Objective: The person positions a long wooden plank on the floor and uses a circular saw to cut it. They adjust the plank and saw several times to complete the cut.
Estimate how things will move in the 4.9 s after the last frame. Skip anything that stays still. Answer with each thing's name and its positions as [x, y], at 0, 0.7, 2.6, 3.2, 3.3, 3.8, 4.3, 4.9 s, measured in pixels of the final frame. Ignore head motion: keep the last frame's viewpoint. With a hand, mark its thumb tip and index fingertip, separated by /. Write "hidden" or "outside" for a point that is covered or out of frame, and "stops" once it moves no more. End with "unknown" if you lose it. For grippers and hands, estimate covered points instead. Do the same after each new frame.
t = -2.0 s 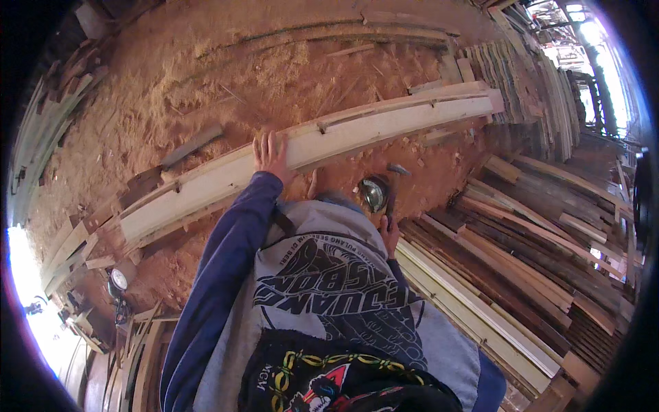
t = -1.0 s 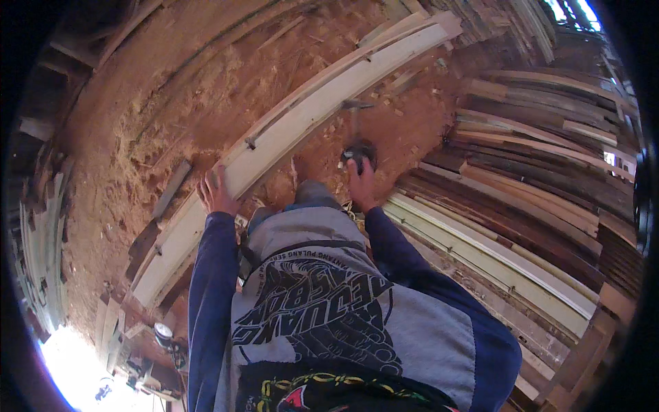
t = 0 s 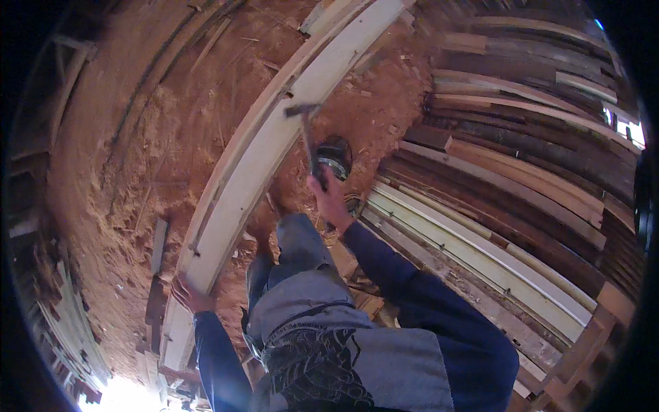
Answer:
long pale wooden plank: [252, 170] [253, 156] [227, 219] [191, 274] stops
hammer with dark handle: [310, 142] [378, 82] [278, 185] [229, 248] [220, 266] [201, 308] [204, 308] [179, 355]
left hand: [213, 281]/[178, 272] [184, 283]/[172, 275] [211, 279]/[178, 268] [227, 322]/[216, 322] [238, 326]/[232, 327] [257, 327]/[254, 326] [247, 328]/[244, 328] [257, 324]/[256, 324]
right hand: [309, 177]/[318, 166] [366, 98]/[356, 106] [296, 211]/[301, 217] [252, 258]/[269, 260] [240, 276]/[257, 276] [225, 327]/[228, 312] [224, 324]/[234, 313] [192, 359]/[191, 346]

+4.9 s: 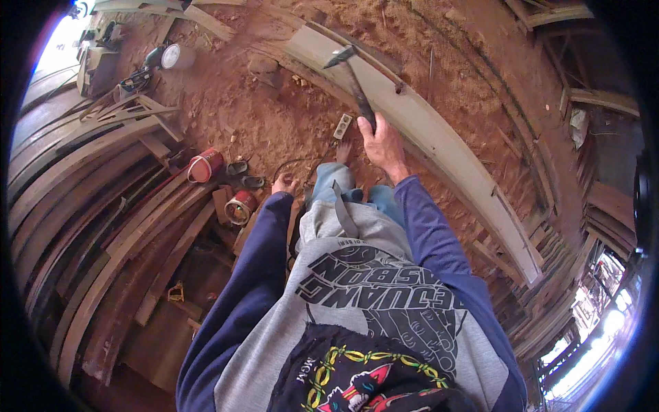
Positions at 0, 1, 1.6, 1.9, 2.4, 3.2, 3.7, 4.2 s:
long pale wooden plank: [438, 139] [443, 154] [455, 169] [457, 161] [465, 149] [466, 175] [465, 168] [471, 158]
hammer with dark handle: [356, 87] hidden [393, 260] [416, 266] [413, 253] [413, 247] [417, 255] [411, 256]
left hand: [298, 180]/[289, 174] [438, 183]/[471, 160] [424, 168]/[454, 151] [440, 154]/[460, 134] [451, 144]/[470, 125] [437, 174]/[471, 151] [434, 165]/[466, 142] [439, 147]/[461, 129]
right hand: [363, 118]/[370, 119] [391, 266]/[386, 267] [381, 261]/[375, 264] [400, 264]/[398, 262] [402, 251]/[395, 251] [398, 241]/[398, 242] [408, 249]/[400, 248] [397, 252]/[396, 249]

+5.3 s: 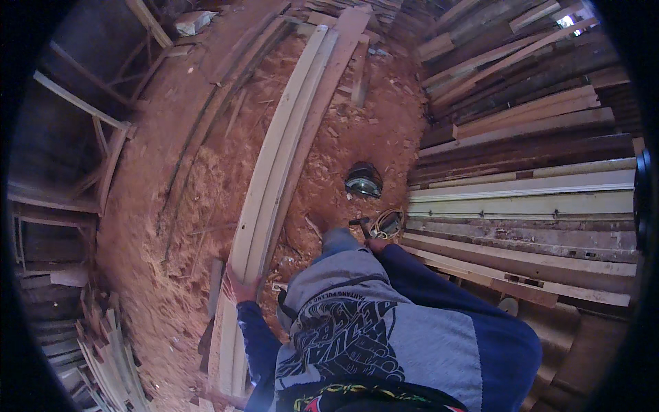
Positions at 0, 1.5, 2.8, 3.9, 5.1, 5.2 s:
long pale wooden plank: [259, 206] [246, 237] [242, 246] [253, 227] [253, 241] [255, 246]
hammer with dark handle: [366, 230] hidden [384, 314] hidden hidden hidden
left hand: [260, 279]/[225, 263] [254, 268]/[221, 247] [245, 278]/[223, 252] [264, 273]/[230, 259] [248, 256]/[241, 249] [248, 257]/[245, 252]
right hand: [362, 245]/[365, 246] [357, 337]/[359, 335] [383, 324]/[389, 317] [381, 258]/[381, 258] [305, 128]/[272, 125] [307, 129]/[276, 128]

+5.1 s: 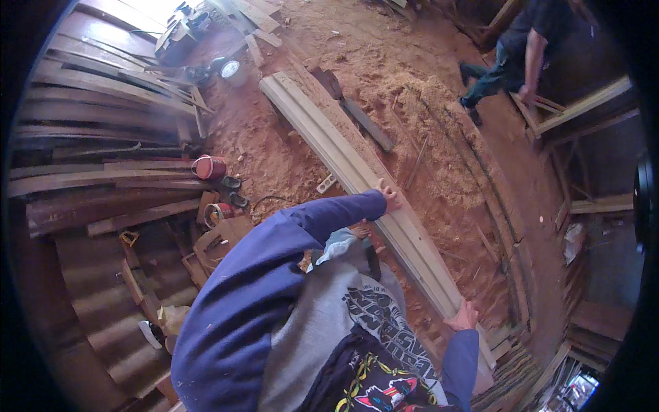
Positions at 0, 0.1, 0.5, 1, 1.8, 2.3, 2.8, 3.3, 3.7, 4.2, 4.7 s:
long pale wooden plank: [396, 221] [392, 220] [405, 209] [404, 218] [393, 223] [393, 218] [476, 136] hidden [524, 172] [442, 205] [408, 233]
left hand: [389, 210]/[398, 207] [388, 210]/[393, 206] [386, 202]/[398, 196] [392, 212]/[372, 198] [398, 223]/[388, 231] [403, 223]/[398, 232] [494, 170]/[487, 157] unknown
right hand: [444, 321]/[465, 298] [443, 324]/[460, 299] [459, 308]/[467, 300] [455, 310]/[464, 303] [434, 324]/[457, 300] [435, 324]/[458, 296] [480, 277]/[519, 262] [605, 182]/[601, 157] [580, 232]/[583, 235] [498, 300]/[510, 325] [437, 307]/[454, 312]

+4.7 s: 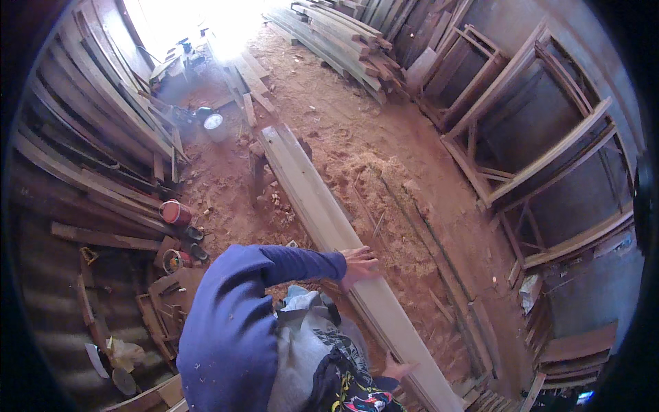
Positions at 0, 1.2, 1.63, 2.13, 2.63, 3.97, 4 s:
long pale wooden plank: [371, 288] [357, 278] [342, 261] [347, 274] [344, 279] [398, 348] [402, 349]
left hand: [346, 287]/[382, 275] [350, 280]/[368, 271] [332, 243]/[345, 239] [340, 249]/[344, 234] [345, 243]/[339, 234] [390, 362]/[417, 349] [389, 360]/[417, 348]
right hand: [401, 353]/[418, 357] [399, 372]/[421, 345] [382, 353]/[404, 324] [372, 338]/[399, 319] [387, 320]/[389, 324] [267, 388]/[262, 386] [271, 386]/[266, 385]

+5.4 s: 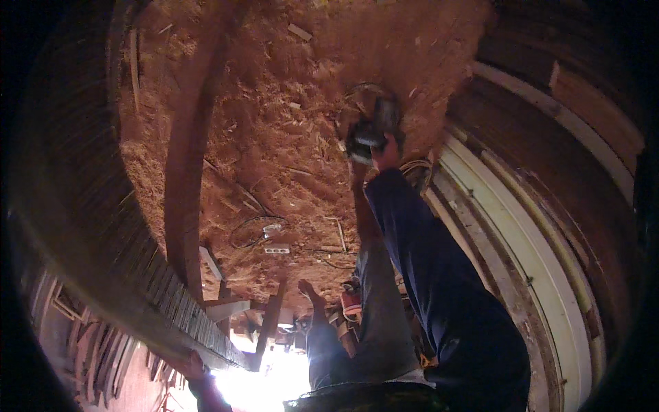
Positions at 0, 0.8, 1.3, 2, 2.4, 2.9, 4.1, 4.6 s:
handheld circular saw: [373, 134] [365, 315] [302, 375] [308, 372] [306, 373] [308, 376] [296, 384] outside
right hand: [382, 133]/[380, 129] [348, 359]/[351, 326] [310, 395]/[296, 386] [303, 330]/[311, 322] outside/[294, 410] [298, 338]/[303, 322] [320, 327]/[322, 311] [276, 364]/[273, 354]

